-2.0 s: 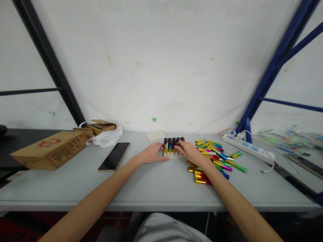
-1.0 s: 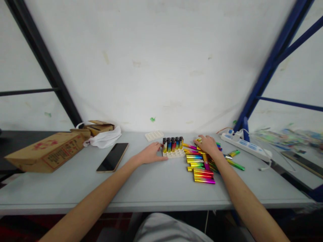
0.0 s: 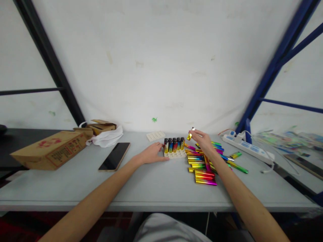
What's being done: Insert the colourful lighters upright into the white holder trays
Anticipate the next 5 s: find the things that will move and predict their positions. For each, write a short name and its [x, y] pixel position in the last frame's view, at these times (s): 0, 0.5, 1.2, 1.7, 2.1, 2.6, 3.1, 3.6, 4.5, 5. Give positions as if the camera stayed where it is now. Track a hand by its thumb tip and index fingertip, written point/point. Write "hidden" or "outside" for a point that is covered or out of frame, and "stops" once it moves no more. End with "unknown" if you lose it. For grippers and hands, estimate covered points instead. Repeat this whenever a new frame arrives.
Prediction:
gold metallic lighter: [191, 134] [188, 141] [185, 142] [183, 144] [183, 143] [183, 143] [183, 143] [179, 145] stops
right hand: [190, 133]/[189, 132] [186, 136]/[184, 131] [182, 136]/[183, 142] [181, 140]/[187, 148] [181, 139]/[186, 147] [179, 139]/[186, 147] [182, 141]/[187, 147] [179, 141]/[182, 146] [187, 140]/[188, 144] [191, 148]/[190, 147]

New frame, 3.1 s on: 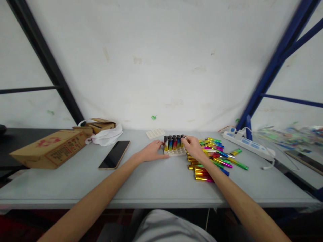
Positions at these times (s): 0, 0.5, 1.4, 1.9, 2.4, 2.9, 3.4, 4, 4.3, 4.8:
pink and gold lighter: hidden hidden [190, 144] [189, 143] [191, 137] [184, 141] [187, 141] stops
right hand: [182, 138]/[187, 145] [179, 138]/[182, 143] [187, 137]/[188, 141] [192, 146]/[190, 144] [192, 132]/[190, 130] [183, 136]/[179, 134] [178, 139]/[185, 147] [180, 139]/[185, 146] [179, 138]/[186, 146] [182, 141]/[185, 146]

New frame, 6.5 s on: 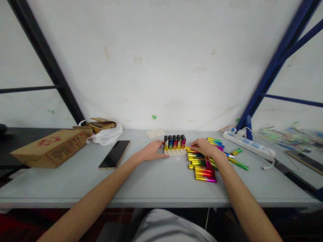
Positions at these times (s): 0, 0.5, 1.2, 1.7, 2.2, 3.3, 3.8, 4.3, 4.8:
magenta and gold lighter: [191, 149] [194, 136] [192, 138] [190, 139] [189, 139] [187, 137] [167, 146] stops
right hand: [192, 148]/[191, 150] [193, 136]/[192, 135] unknown

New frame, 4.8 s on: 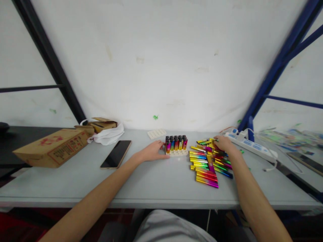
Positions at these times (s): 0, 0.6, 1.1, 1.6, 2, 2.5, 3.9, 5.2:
green and gold lighter: hidden [215, 142] [216, 129] [187, 137] [185, 139] [186, 142] [185, 141] [172, 146]
right hand: [217, 141]/[213, 139] [216, 142]/[215, 142] [214, 128]/[214, 128] [184, 133]/[182, 138] [179, 137]/[184, 147] [180, 141]/[184, 148] [179, 139]/[182, 145] [172, 148]/[176, 151]

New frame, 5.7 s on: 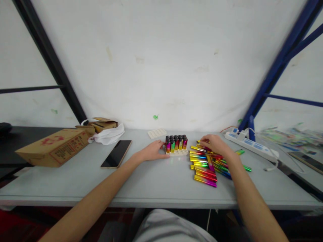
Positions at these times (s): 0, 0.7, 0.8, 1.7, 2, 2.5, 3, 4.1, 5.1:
magenta and gold lighter: [204, 142] [204, 139] [203, 136] [188, 138] [189, 138] [190, 141] [189, 141] [187, 141] [177, 146]
right hand: [200, 142]/[200, 144] [205, 140]/[203, 139] [201, 136]/[201, 134] [185, 137]/[181, 135] [185, 135]/[183, 139] [183, 138]/[189, 147] [183, 140]/[188, 147] [181, 139]/[185, 146] [178, 146]/[179, 148]

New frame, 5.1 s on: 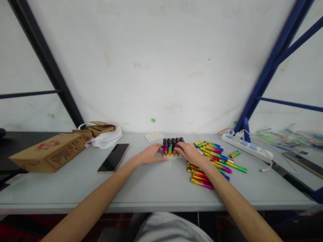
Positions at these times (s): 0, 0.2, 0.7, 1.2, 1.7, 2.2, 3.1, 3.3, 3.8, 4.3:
gold metallic lighter: [199, 144] [199, 144] [199, 144] [197, 143] [195, 137] [190, 140] [187, 143] [187, 143] [183, 144] [184, 145]
right hand: [175, 149]/[176, 151] [175, 149]/[177, 151] [203, 143]/[199, 138] [199, 147]/[197, 144] [194, 136]/[192, 137] [188, 135]/[187, 142] [183, 142]/[188, 149] [182, 142]/[187, 149] [178, 143]/[186, 150] [182, 146]/[187, 151]

